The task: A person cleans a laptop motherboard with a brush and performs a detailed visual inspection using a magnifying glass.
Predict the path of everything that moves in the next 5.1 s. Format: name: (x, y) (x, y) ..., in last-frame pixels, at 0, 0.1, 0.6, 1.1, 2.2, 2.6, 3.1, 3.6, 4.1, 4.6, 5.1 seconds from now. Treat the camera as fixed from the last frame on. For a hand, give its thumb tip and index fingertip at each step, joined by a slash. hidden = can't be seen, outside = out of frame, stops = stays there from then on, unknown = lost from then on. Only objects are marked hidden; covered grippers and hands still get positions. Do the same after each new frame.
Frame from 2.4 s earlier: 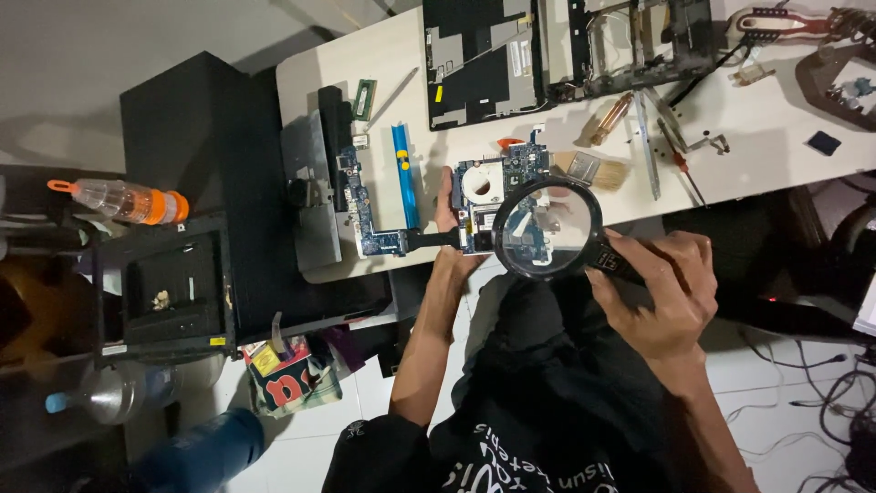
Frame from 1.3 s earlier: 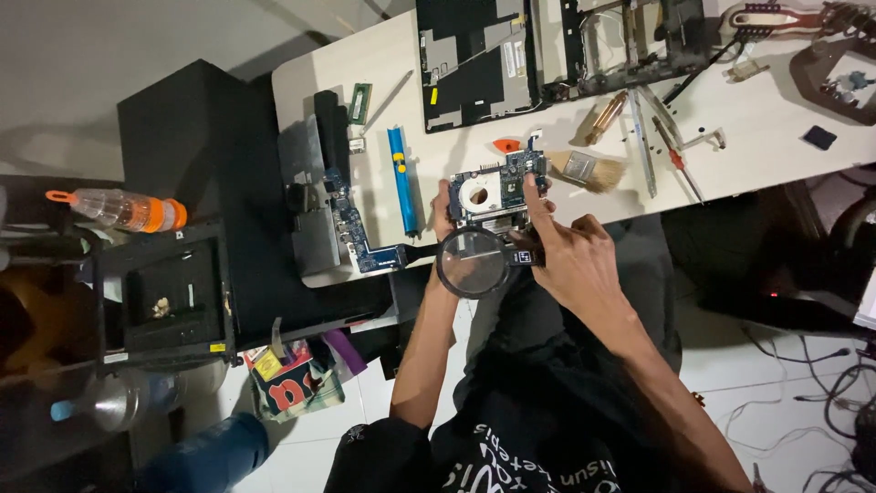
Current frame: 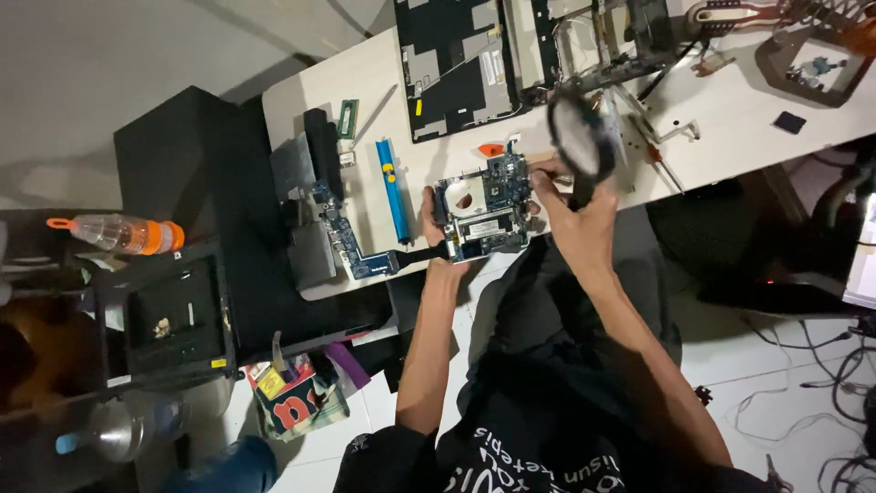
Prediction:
black magnifying glass: (580, 145) (595, 128) (578, 118) (577, 120) (582, 118) stops
left hand: (422, 172)/(469, 177) (421, 171)/(470, 178) (429, 176)/(469, 184) (427, 168)/(476, 184) (431, 167)/(475, 183) (437, 162)/(481, 182) stops
right hand: (538, 173)/(543, 161) (532, 172)/(543, 158) (520, 175)/(532, 161) (523, 178)/(529, 163) stops

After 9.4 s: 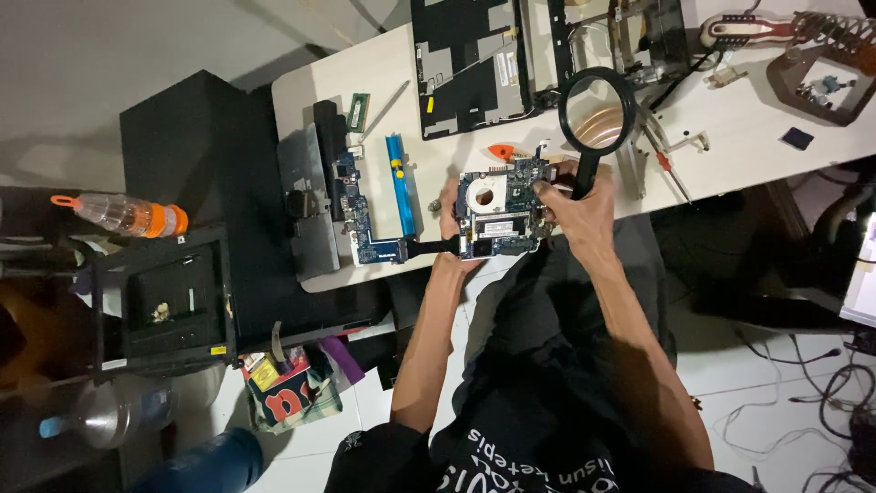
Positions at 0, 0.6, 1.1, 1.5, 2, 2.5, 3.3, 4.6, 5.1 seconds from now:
left hand: (455, 166)/(502, 166) (457, 171)/(498, 171) (460, 164)/(501, 165) (459, 166)/(503, 166) (453, 173)/(500, 171) (453, 173)/(502, 174) (453, 164)/(499, 173) (455, 168)/(494, 172) (459, 170)/(484, 175)

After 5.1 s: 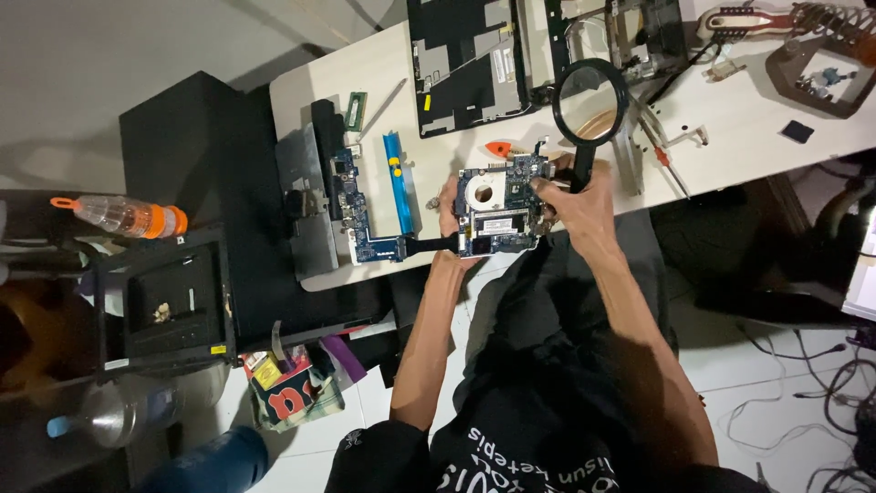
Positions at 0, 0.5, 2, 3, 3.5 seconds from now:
black magnifying glass: (590, 115) (590, 115) (586, 113) (685, 186) (594, 262)
left hand: (456, 168)/(481, 173) (455, 172)/(492, 169) (452, 171)/(490, 171) (443, 168)/(512, 160) (448, 170)/(517, 164)
right hand: (534, 176)/(547, 173) (531, 175)/(546, 180) (532, 175)/(548, 182) (598, 211)/(586, 208) (600, 259)/(585, 244)

